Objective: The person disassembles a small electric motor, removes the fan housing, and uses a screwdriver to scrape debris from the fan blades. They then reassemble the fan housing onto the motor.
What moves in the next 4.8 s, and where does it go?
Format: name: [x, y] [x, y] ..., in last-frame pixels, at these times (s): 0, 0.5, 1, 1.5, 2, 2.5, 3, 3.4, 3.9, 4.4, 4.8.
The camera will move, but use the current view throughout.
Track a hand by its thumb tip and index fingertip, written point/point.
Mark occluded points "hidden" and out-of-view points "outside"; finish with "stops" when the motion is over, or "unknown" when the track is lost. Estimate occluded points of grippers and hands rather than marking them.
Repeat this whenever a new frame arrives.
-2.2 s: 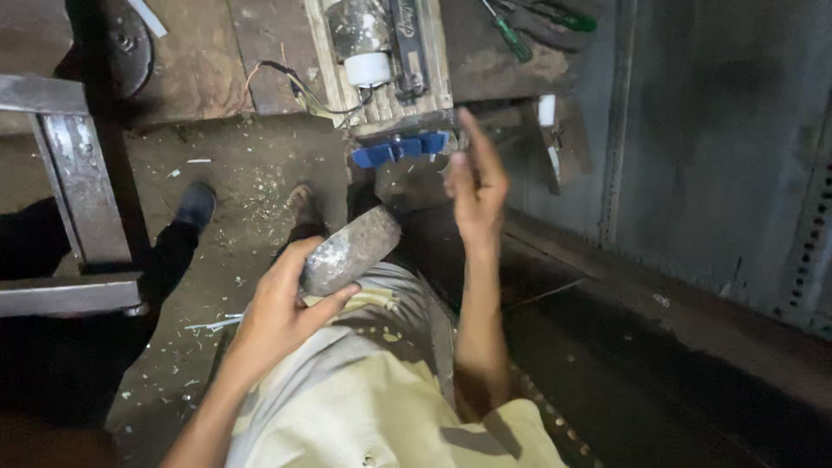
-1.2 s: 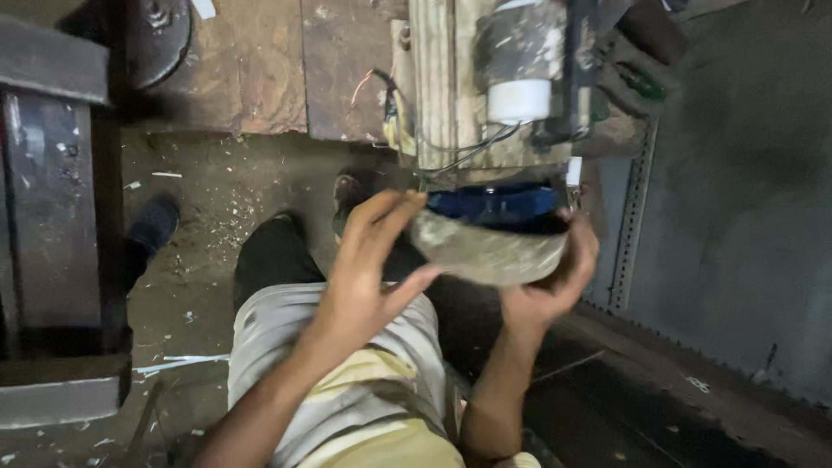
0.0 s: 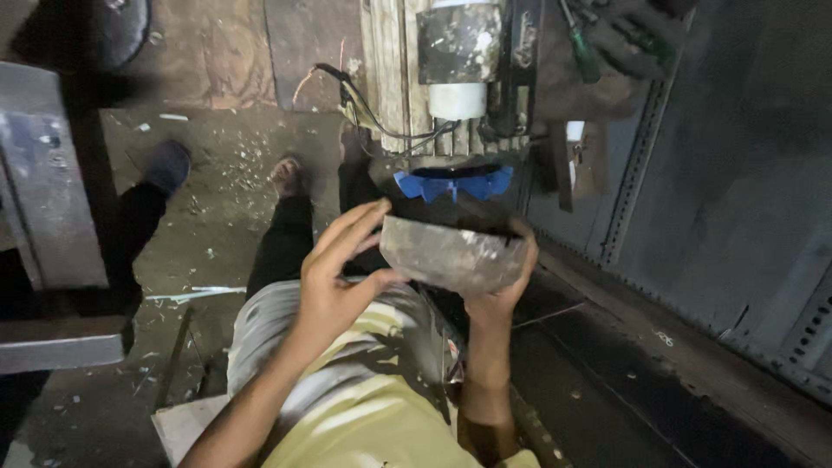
round metal fan cover: [454, 254] [444, 303] [446, 350] [322, 349] outside outside outside stops
left hand: [401, 280]/[385, 213] [453, 375]/[403, 266] [423, 420]/[400, 360] outside/[246, 301] outside/[38, 322] [94, 344]/[41, 318] [166, 313]/[163, 292] [226, 305]/[223, 281] [418, 241]/[387, 191] [401, 236]/[368, 194] [194, 259]/[191, 233]
right hand: [465, 274]/[514, 219] [459, 306]/[499, 255] [456, 334]/[522, 279] [510, 322]/[522, 275] [322, 364]/[289, 331] [328, 399]/[299, 402] [488, 203]/[468, 180] [523, 211]/[509, 192] [531, 199]/[523, 186] [488, 176]/[478, 171] [519, 114]/[510, 89]

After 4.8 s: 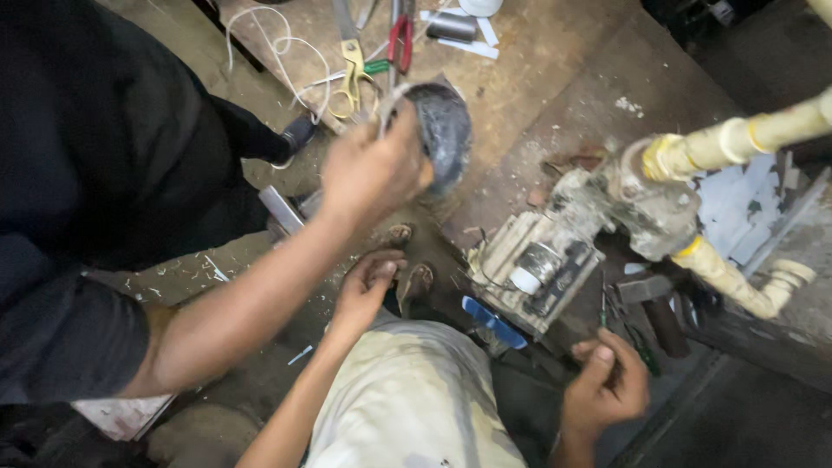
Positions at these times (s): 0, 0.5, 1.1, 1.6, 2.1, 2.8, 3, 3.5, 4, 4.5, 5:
round metal fan cover: [432, 137] [432, 137] [432, 137] [432, 137] [432, 137] [405, 126] [411, 135] [433, 230] [636, 366] [516, 416] [512, 436]
left hand: [393, 269]/[399, 258] [355, 155]/[364, 143] [377, 199]/[374, 149] [368, 184]/[375, 142] [366, 189]/[379, 143] [374, 180]/[395, 149] [342, 175]/[369, 154] [375, 255]/[382, 244] [399, 317]/[405, 308] [427, 396]/[439, 363] [439, 426]/[460, 370]
right hand: [608, 344]/[609, 332] [520, 293]/[518, 281] [567, 314]/[572, 302] [490, 271]/[490, 258] [425, 179]/[473, 117] [424, 176]/[456, 135] [433, 176]/[463, 141] [462, 264]/[490, 229] [631, 390]/[666, 393] [564, 418]/[552, 393] outside/[580, 451]

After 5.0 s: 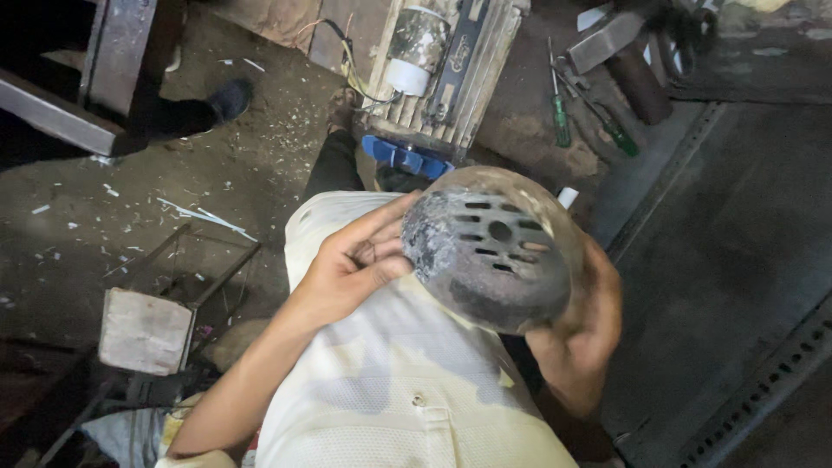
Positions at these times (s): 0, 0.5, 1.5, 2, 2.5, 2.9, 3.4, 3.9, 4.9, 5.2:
round metal fan cover: [491, 250] [493, 278] [476, 247] [525, 235] [533, 281] [540, 285] [544, 270] [675, 110] [768, 82] [753, 68]
dark-handled pliers: [585, 110] [585, 110] [585, 110] [585, 110] [585, 110] [585, 110] [585, 110] [585, 110] [646, 135] [689, 175]
left hand: [404, 269]/[408, 197] [405, 265]/[407, 211] [443, 304]/[478, 285] [421, 304]/[458, 287] [424, 322]/[461, 307] [434, 326]/[453, 317] [510, 273]/[518, 220] [591, 151]/[635, 103] [635, 110]/[636, 69] [616, 79]/[624, 51]
right hand: [531, 324]/[578, 238] [493, 380]/[589, 289] [516, 215]/[489, 214] [581, 265]/[577, 210] [585, 364]/[616, 297] [601, 368]/[616, 291] [546, 288]/[527, 234] [579, 164]/[608, 142] [657, 125]/[662, 105] [738, 188]/[741, 160]

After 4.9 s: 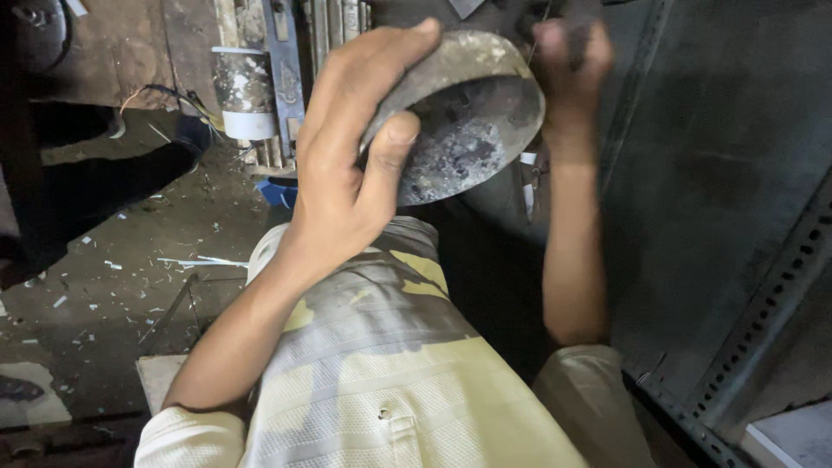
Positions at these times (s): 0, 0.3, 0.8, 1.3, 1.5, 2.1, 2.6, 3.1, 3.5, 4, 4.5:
round metal fan cover: [452, 117] [433, 116] [464, 175] [371, 219] [317, 240] [330, 277] [362, 275] [362, 250] [364, 209] [377, 192] [380, 184]
dark-handled pliers: [572, 39] [632, 72] [563, 143] [498, 163] [520, 207] [491, 188] [463, 183] [433, 195] [428, 177] [432, 164] [441, 179]
left hand: [415, 124]/[418, 54] [356, 112]/[386, 43] [427, 299]/[405, 128] [235, 338]/[335, 59] [244, 399]/[285, 54] [392, 424]/[226, 206] [446, 412]/[220, 208] [433, 391]/[203, 164] [418, 345]/[215, 114] [417, 324]/[250, 93] [423, 297]/[271, 98]
right hand: [557, 43]/[560, 10] [673, 88]/[669, 51] [510, 183]/[522, 177] [457, 215]/[463, 209] [486, 231]/[502, 213] [513, 244]/[528, 212] [507, 214]/[518, 198] [467, 233]/[471, 194] [470, 225]/[473, 182] [480, 209]/[480, 165] [486, 201]/[487, 181]

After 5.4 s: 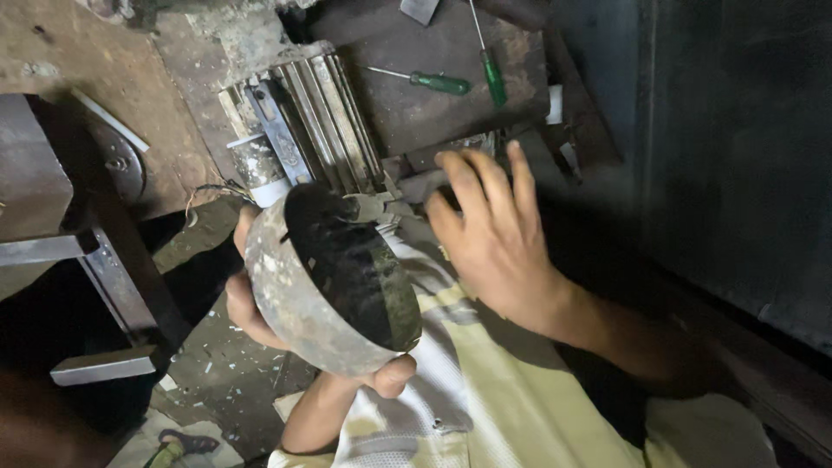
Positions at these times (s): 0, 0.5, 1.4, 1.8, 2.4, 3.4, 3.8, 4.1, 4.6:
round metal fan cover: [333, 279] [332, 288] [357, 299] [365, 298] [360, 298] [398, 295] [353, 278] [382, 280] [369, 256]
dark-handled pliers: [400, 205] [406, 201] [434, 218] [431, 208] [426, 209] [475, 156] [477, 225] [471, 222] [461, 219]
left hand: [435, 400]/[298, 333] [379, 360]/[288, 260] [254, 330]/[268, 235] [303, 325]/[290, 243] [457, 421]/[409, 353] [409, 358]/[303, 239] [361, 365]/[260, 199] [440, 361]/[281, 242] [434, 351]/[303, 199]
right hand: [440, 224]/[439, 199] [430, 236]/[426, 199] [485, 258]/[474, 216] [478, 249]/[471, 213] [473, 226]/[469, 201] [495, 201]/[504, 162] [513, 257]/[512, 222] [508, 256]/[500, 219] [499, 233]/[495, 213]

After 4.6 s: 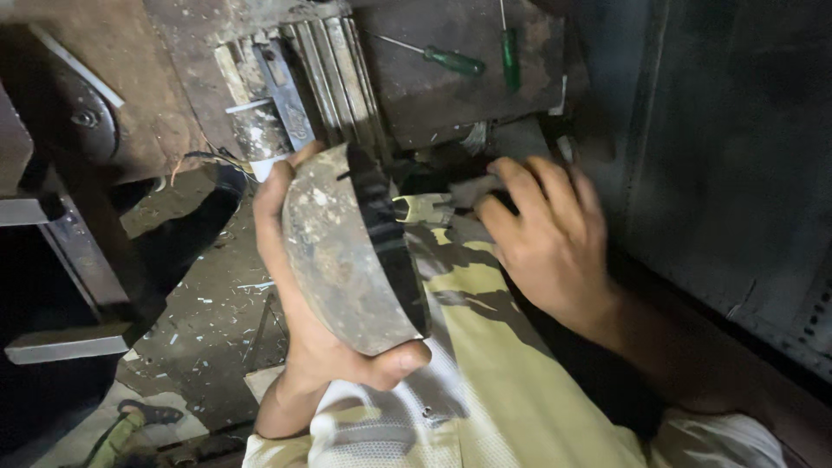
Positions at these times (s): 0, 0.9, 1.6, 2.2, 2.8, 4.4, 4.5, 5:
round metal fan cover: [354, 250] [346, 273] [446, 284] [479, 291] [480, 285] hidden hidden hidden
dark-handled pliers: [452, 208] [426, 205] [462, 52] [449, 37] [460, 41] hidden hidden hidden
short green screwdriver: [447, 58] [447, 58] [447, 58] [447, 58] [493, 72] hidden hidden hidden
left hand: [423, 352]/[280, 187] [432, 348]/[234, 262] [475, 378]/[391, 186] [438, 379]/[459, 193] [419, 365]/[481, 191] unknown
right hand: [492, 223]/[488, 201] [469, 223]/[472, 204] [462, 87]/[487, 48] [446, 113]/[451, 63] [484, 83]/[482, 25] [486, 176]/[480, 162] [479, 181]/[472, 169] [472, 187]/[465, 180]

